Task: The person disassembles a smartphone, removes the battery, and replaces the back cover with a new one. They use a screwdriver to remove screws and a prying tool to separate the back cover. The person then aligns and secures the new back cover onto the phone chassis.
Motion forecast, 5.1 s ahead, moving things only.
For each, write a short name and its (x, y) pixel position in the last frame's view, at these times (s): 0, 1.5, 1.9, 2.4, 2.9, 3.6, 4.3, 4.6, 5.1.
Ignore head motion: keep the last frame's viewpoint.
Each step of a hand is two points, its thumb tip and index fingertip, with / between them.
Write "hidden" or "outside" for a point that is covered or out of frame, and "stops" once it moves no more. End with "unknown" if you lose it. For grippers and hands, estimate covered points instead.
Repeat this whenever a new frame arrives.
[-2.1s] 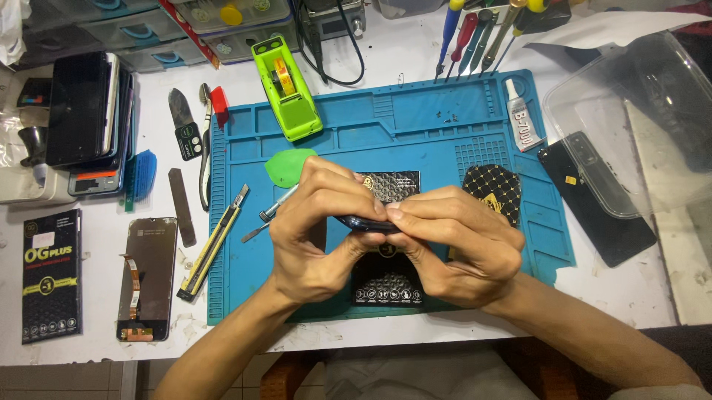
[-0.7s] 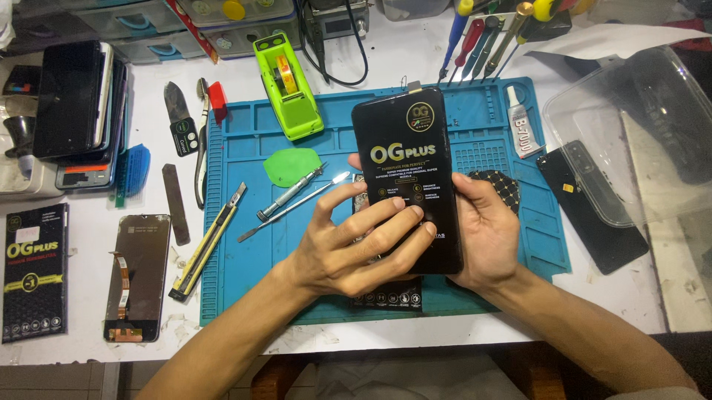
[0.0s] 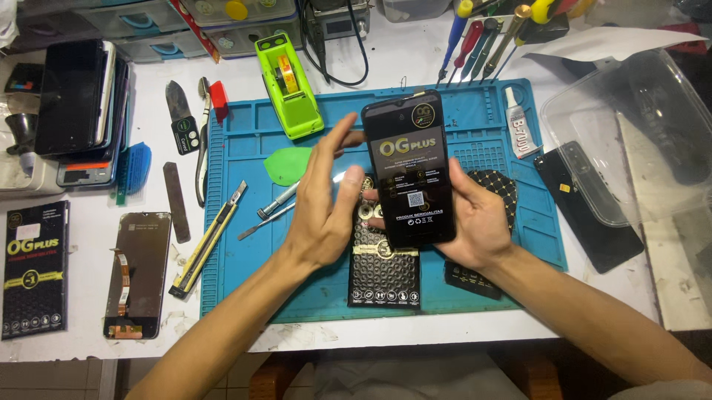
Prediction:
black smartphone without back cover: (409, 171) (406, 185) (423, 203) (429, 200) (421, 209) (418, 222) stops
left hand: (355, 174)/(352, 122) (382, 197)/(354, 128) (392, 202)/(380, 136) (404, 222)/(398, 187) (381, 208)/(392, 197) (375, 218)/(360, 235) (375, 219)/(361, 237) (374, 218)/(362, 235) (370, 218)/(360, 240)
right hand: (451, 161)/(388, 158) (445, 181)/(390, 185) (462, 225)/(390, 184) (421, 200)/(432, 149) (411, 222)/(435, 183) (410, 240)/(446, 209) (407, 239)/(441, 208) (408, 240)/(440, 207) (406, 239)/(430, 195)

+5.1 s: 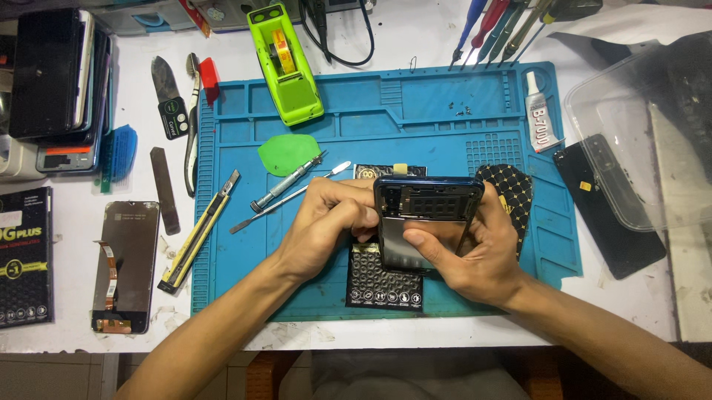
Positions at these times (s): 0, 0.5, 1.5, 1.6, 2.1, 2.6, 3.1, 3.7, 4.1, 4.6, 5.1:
black smartphone without back cover: (424, 223) (425, 219) (441, 209) (444, 207) (439, 214) (435, 227) (456, 211) (484, 203) (463, 217) (466, 219) (472, 209)
left hand: (375, 221)/(362, 246) (378, 223)/(349, 244) (382, 186)/(377, 148) (389, 195)/(396, 172) (384, 196)/(391, 194) (382, 200)/(391, 204) (406, 241)/(412, 229) (129, 174)/(141, 166) (130, 148)/(105, 129) (126, 141)/(108, 120) (268, 114)/(263, 106)
right hand: (412, 242)/(441, 195) (410, 239)/(437, 190) (430, 207)/(440, 156) (432, 205)/(439, 156) (421, 211)/(418, 167) (427, 216)/(407, 176) (455, 192)/(439, 147) (504, 153)/(412, 175) (480, 180)/(395, 190) (479, 191)/(396, 184) (494, 182)/(405, 168)

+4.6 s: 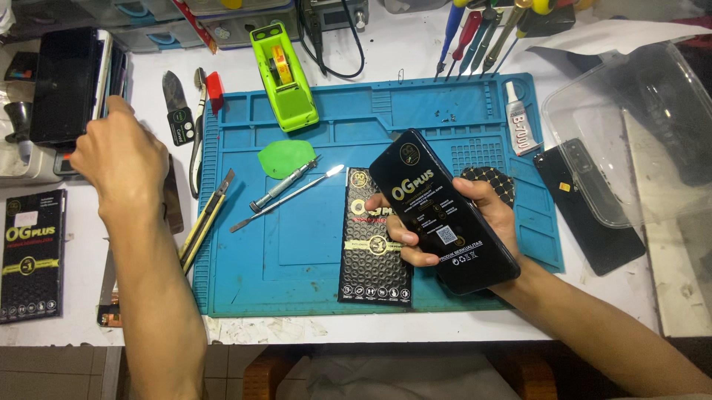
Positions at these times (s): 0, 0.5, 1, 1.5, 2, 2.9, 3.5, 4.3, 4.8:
black smartphone without back cover: (444, 212) (450, 203) (451, 206) (401, 209) (384, 204) (384, 228) (384, 219) (380, 223) (343, 208)
left hand: (137, 146)/(122, 127) (266, 118)/(261, 111) (291, 127)/(280, 129) (341, 157)/(359, 177) (361, 181)/(361, 180) (347, 182)/(373, 168) (360, 191)/(371, 161) (379, 194)/(378, 188) (344, 158)/(338, 156)
right hand: (454, 185)/(381, 182) (468, 176)/(390, 167) (477, 185)/(382, 176) (407, 207)/(419, 127) (395, 214)/(390, 170) (387, 242)/(381, 215) (388, 234)/(389, 194) (381, 239)/(382, 197) (401, 344)/(410, 347)

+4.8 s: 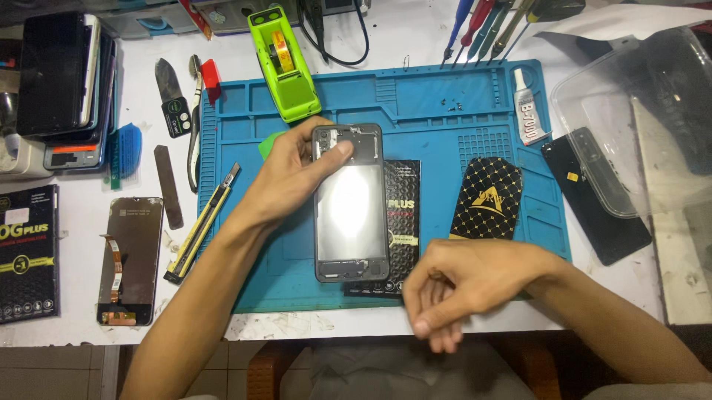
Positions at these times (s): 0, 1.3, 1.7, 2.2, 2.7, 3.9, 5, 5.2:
black smartphone without back cover: (350, 203) (388, 230) (396, 225) (392, 227) (406, 215) stops
black OG Plus screen box: (396, 228) (388, 232) (360, 238) (370, 220) stops
black and gold patterned card: (485, 213) (502, 186) (503, 182) (503, 182) (500, 185) (444, 107) (447, 97) (447, 97)
small silver precision screwdriver: (276, 185) (276, 185) (276, 185) (276, 185) (276, 185) (276, 185) (312, 169) (363, 184)
left hand: (351, 151)/(344, 149) (358, 314)/(388, 222) (366, 304)/(363, 252) (369, 226)/(359, 224) (361, 195)/(353, 209) (365, 206)/(354, 206) (311, 182)/(293, 183) (354, 195)/(342, 184)
right hand: (416, 341)/(423, 343) (486, 262)/(467, 211) (433, 281)/(430, 224) (424, 281)/(425, 227) (477, 212)/(514, 159) (451, 157)/(444, 111) (436, 173)/(435, 144) (409, 201)/(407, 174)

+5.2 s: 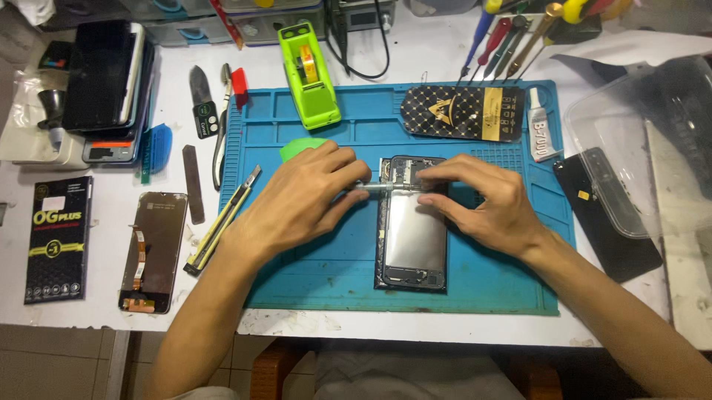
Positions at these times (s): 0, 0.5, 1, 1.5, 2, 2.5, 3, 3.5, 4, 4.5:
small silver precision screwdriver: (378, 189) (410, 177) (403, 165) (400, 167) (436, 173) (418, 148) hidden hidden hidden hidden
left hand: (368, 200)/(357, 188) (390, 189)/(374, 192) (378, 179)/(373, 178) (378, 178)/(372, 176) (394, 168)/(378, 187) (399, 158)/(368, 163) (365, 159)/(369, 175) (426, 178)/(383, 158) (387, 174)/(391, 162) (392, 171)/(394, 171)
right hand: (421, 209)/(421, 182) (428, 191)/(423, 177) (433, 185)/(428, 174) (435, 186)/(433, 175) (432, 188)/(437, 183) (424, 212)/(425, 170) (421, 209)/(422, 169) (415, 217)/(418, 165) stops

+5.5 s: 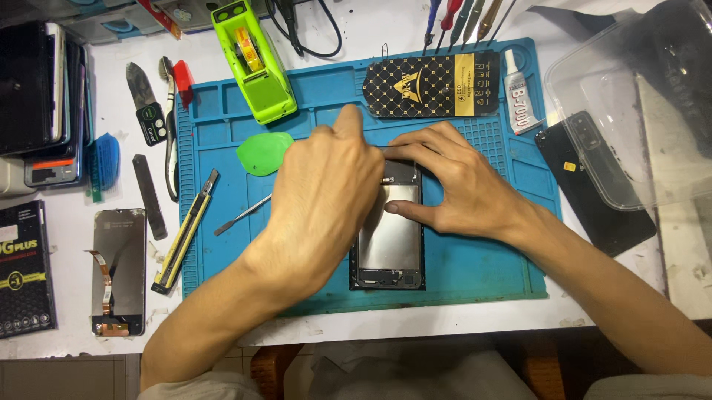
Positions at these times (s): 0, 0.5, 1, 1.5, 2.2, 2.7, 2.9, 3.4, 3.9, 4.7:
black smartphone without back cover: (389, 218) (390, 217) (390, 217) (390, 216) (383, 219) (386, 227) (387, 233) stops
small silver precision screwdriver: hidden hidden hidden hidden (358, 133) (377, 118) (380, 132) (371, 157) (365, 156) (359, 150)
left hand: (349, 165)/(353, 181) (346, 163)/(350, 174) (354, 171)/(361, 178) (321, 160)/(335, 161) (352, 135)/(303, 135) (370, 118)/(337, 150) (375, 130)/(339, 159) (370, 163)/(335, 167) (365, 172)/(347, 156) (354, 164)/(328, 151)
right hand: (387, 212)/(384, 160) (387, 213)/(384, 158) (392, 210)/(389, 160) (396, 219)/(388, 158) (403, 230)/(385, 156) (383, 229)/(380, 163) (383, 237)/(379, 171) (394, 180)/(398, 166) (403, 170)/(399, 170) (397, 171)/(404, 164)

